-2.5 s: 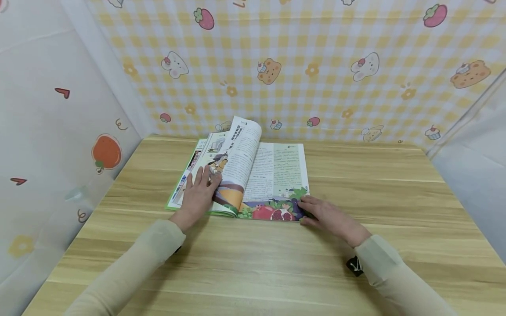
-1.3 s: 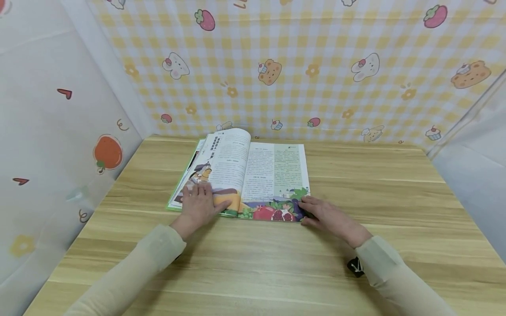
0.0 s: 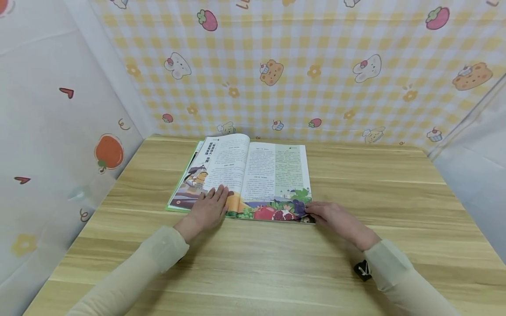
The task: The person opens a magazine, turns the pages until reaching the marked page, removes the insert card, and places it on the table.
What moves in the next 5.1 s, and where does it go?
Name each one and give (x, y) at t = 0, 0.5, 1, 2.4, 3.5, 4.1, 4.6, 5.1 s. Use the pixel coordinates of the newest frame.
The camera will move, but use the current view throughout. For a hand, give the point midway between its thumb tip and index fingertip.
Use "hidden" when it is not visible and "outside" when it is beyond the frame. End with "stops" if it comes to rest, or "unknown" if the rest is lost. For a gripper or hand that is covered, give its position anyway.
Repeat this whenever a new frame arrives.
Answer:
left hand: (224, 198) (226, 194) (259, 202) (279, 197) (233, 155) (219, 167) (219, 183) (219, 189)
right hand: (307, 215) (308, 213) (308, 211) (310, 195) (298, 215) stops

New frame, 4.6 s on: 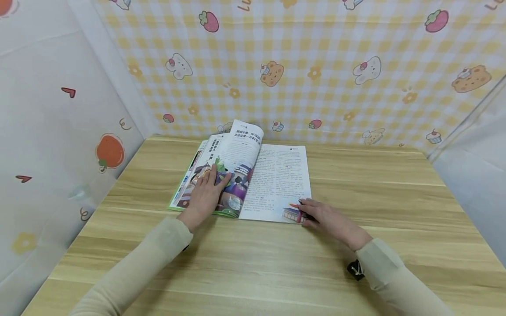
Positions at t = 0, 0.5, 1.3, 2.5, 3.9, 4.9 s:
left hand: (219, 183) (219, 189) (220, 192) (229, 191) (229, 190) (239, 188)

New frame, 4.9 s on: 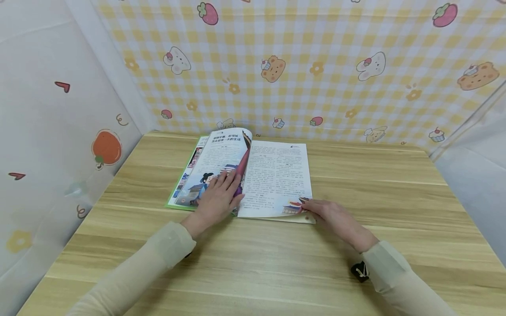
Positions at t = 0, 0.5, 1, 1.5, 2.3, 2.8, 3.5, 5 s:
left hand: (238, 187) (269, 209) (279, 212) (284, 210) (284, 210) (284, 210) (284, 208) (225, 178)
right hand: (303, 213) (304, 211) (303, 210) (303, 210) (311, 214) (307, 225) (303, 221) (301, 214)

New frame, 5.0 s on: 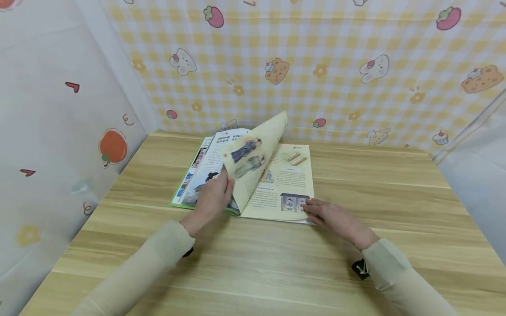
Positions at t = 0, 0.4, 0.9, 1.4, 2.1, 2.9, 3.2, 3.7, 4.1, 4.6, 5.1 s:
left hand: (230, 178) (214, 173) (206, 167) (223, 191) (208, 194) (199, 194) (207, 189) (269, 210) (285, 211) (290, 203) (267, 177)
right hand: (304, 214) (304, 214) (304, 214) (304, 214) (304, 216) (304, 216) (304, 216) (307, 212) (307, 205) stops

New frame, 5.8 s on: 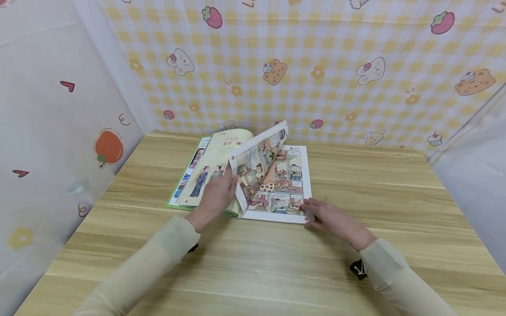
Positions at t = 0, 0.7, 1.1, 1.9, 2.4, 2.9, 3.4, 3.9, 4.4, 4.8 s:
left hand: (232, 172) (201, 165) (210, 175) (212, 190) (216, 193) (228, 194) (233, 198) (235, 200) stops
right hand: (302, 217) (302, 217) (302, 217) (302, 217) (301, 217) (300, 217) (296, 214) (294, 204) (277, 179) (269, 175)

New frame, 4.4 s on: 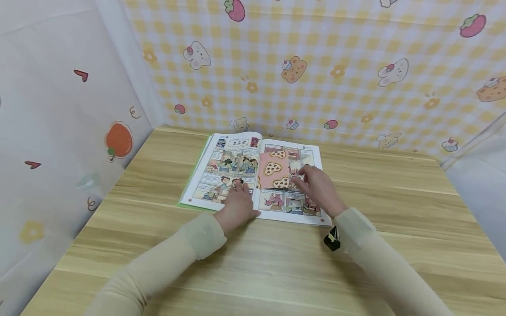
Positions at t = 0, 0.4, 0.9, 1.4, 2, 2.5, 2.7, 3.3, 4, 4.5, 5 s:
right hand: (292, 179) (284, 175) (281, 178) (282, 179) (280, 180) (280, 181) (281, 181) (280, 182) (282, 178) stops

